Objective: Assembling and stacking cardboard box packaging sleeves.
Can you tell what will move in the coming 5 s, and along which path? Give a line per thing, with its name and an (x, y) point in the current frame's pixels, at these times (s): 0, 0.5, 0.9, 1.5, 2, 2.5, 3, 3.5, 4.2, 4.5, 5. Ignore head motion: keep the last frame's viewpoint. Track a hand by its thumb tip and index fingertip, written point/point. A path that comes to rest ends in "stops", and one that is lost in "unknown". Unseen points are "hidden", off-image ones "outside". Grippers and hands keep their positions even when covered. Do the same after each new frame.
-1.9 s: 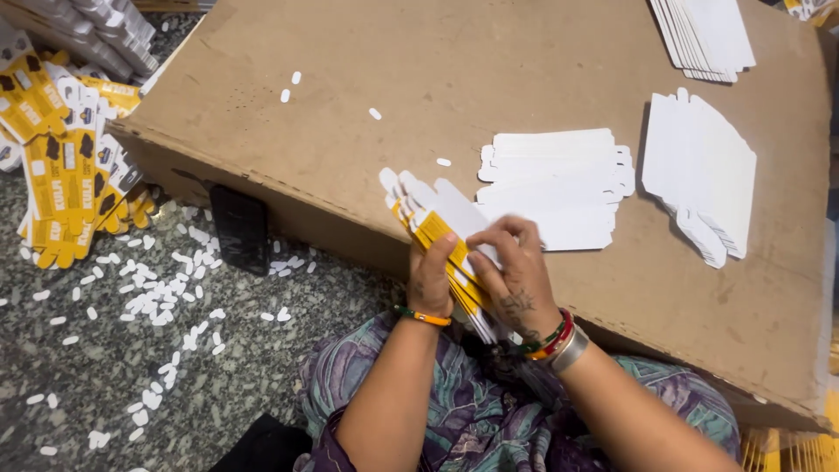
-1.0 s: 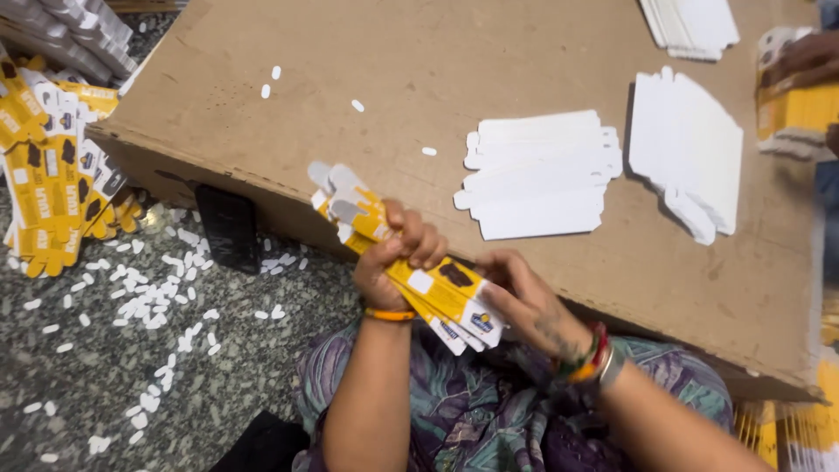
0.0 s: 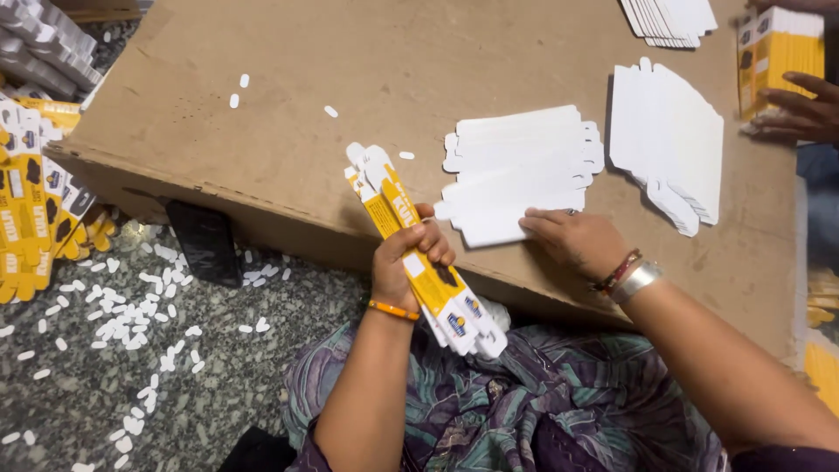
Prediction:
bundle of folded yellow and white sleeves: (422, 256) (421, 244) (410, 239) (407, 252) (415, 249) (411, 246) (381, 244) (389, 252) (407, 242) (396, 248) (401, 254)
white and yellow sleeve blank: (511, 210) (453, 226) (438, 223) hidden hidden hidden hidden hidden hidden hidden hidden
white and yellow sleeve blank: hidden (513, 213) (513, 213) (513, 213) (504, 174) (428, 225) hidden hidden hidden hidden hidden
white and yellow sleeve blank: hidden hidden hidden hidden (501, 213) (501, 213) (501, 213) (506, 204) (415, 222) (414, 232) hidden
left hand: (417, 229)/(426, 214) (433, 228)/(438, 210) (426, 227)/(430, 200) (404, 220)/(406, 219) (411, 216)/(412, 212) (429, 231)/(428, 208) (394, 221)/(395, 211) (374, 222)/(377, 212) (431, 234)/(416, 206) (411, 231)/(412, 204) (402, 227)/(394, 211)
right hand: (538, 240)/(527, 220) (498, 239)/(485, 218) (450, 256)/(446, 229) (481, 276)/(462, 243) (535, 206)/(517, 194) (448, 249)/(454, 220) (442, 293)/(430, 269) (503, 242)/(511, 200) (452, 247)/(444, 229) (433, 252)/(458, 215) (477, 256)/(467, 234)

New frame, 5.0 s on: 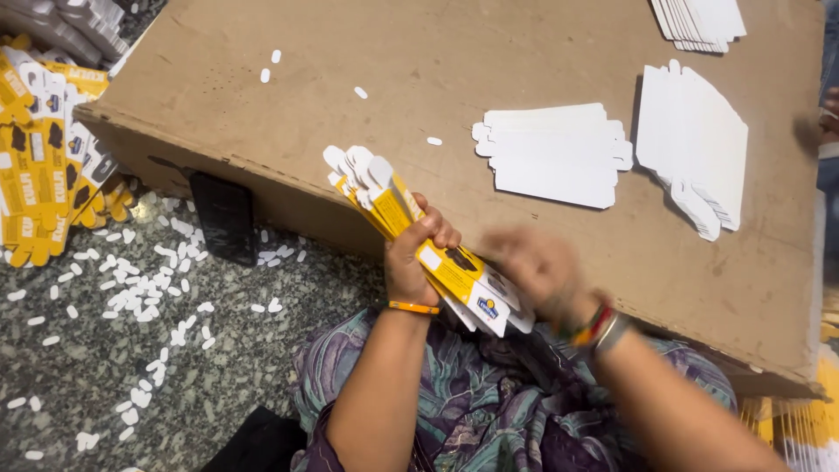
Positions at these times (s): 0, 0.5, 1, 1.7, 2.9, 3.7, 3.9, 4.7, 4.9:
bundle of folded yellow and white sleeves: (426, 245) (435, 240) (422, 218) (437, 269) (418, 437) (408, 355) (453, 291) (469, 237) (466, 229)
white and yellow sleeve blank: (553, 164) (542, 152) (438, 196) hidden hidden hidden hidden hidden hidden
left hand: (429, 218)/(421, 201) (443, 221)/(436, 202) (447, 208)/(434, 179) (456, 283)/(450, 245) (396, 468)/(360, 435) (388, 398)/(351, 335) (398, 342)/(367, 221) (483, 218)/(479, 201) (484, 214)/(480, 201)
right hand: (501, 252)/(492, 230) (573, 186)/(564, 176) (458, 221)/(459, 197) (476, 276)/(470, 241) (457, 457)/(474, 419) (465, 392)/(468, 360) (505, 331)/(483, 323) (565, 197)/(558, 180) (579, 193)/(566, 174)

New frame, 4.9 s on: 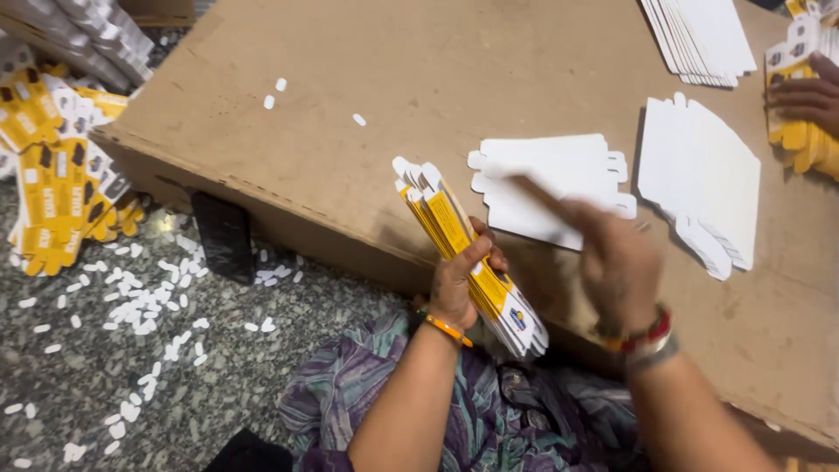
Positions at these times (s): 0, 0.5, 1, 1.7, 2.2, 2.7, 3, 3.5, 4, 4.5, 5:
bundle of folded yellow and white sleeves: (468, 258) (451, 274) (445, 270) (467, 283) (456, 275) (439, 271) (434, 263) (458, 283) (465, 276) (435, 265) (428, 271)
white and yellow sleeve blank: (544, 199) (477, 252) (467, 257) hidden hidden hidden hidden hidden hidden hidden hidden
white and yellow sleeve blank: hidden (560, 218) (560, 218) (557, 215) (473, 242) (462, 256) (437, 253) hidden hidden hidden hidden
white and yellow sleeve blank: hidden hidden hidden hidden (555, 231) (555, 231) (555, 231) (548, 236) (559, 203) (459, 248) hidden
left hand: (486, 244)/(483, 231) (470, 262)/(468, 230) (460, 262)/(475, 233) (449, 246)/(465, 246) (476, 264)/(477, 238) (463, 264)/(451, 226) (465, 264)/(461, 241) (452, 253)/(458, 241) (477, 261)/(474, 242) (461, 255)/(445, 220) (458, 263)/(450, 242)
right hand: (581, 225)/(567, 206) (487, 276)/(517, 234) (489, 295)/(508, 264) (552, 247)/(562, 214) (538, 261)/(523, 245) (476, 281)/(503, 237) (488, 322)/(473, 282) (562, 268)/(558, 234) (586, 238)/(576, 224) (475, 271)/(496, 228) (484, 297)/(477, 281)

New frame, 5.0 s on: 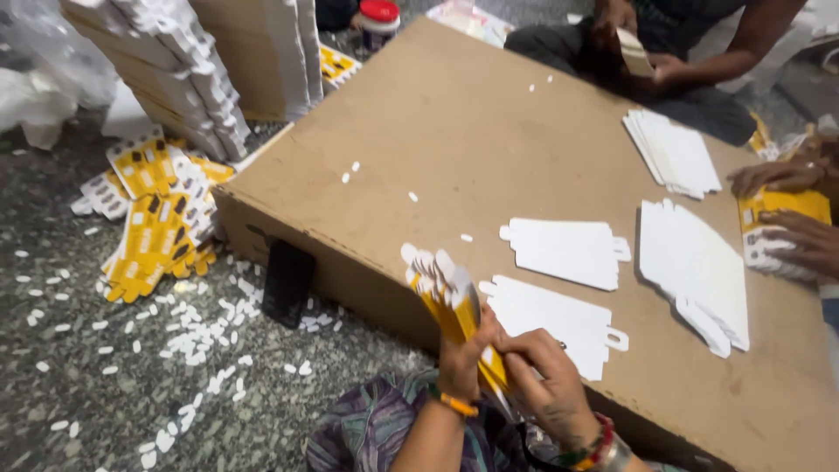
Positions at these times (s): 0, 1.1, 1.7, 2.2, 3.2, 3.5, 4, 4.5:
bundle of folded yellow and white sleeves: (465, 334) (432, 461) outside (424, 471) (458, 339) (474, 337) (460, 332) (441, 327)
white and yellow sleeve blank: (553, 323) (553, 323) (553, 323) (553, 323) (542, 321) (540, 317) (493, 313) (467, 312)
left hand: (493, 327)/(486, 310) outside/(400, 453) outside outside/(400, 462) (464, 336)/(464, 309) (477, 329)/(475, 301) (488, 333)/(484, 300) (471, 332)/(462, 306)
right hand: (514, 361)/(507, 347) outside/(461, 428) outside outside/(444, 454) (547, 357)/(539, 319) (549, 359)/(540, 315) (528, 336)/(522, 310) (486, 341)/(504, 299)

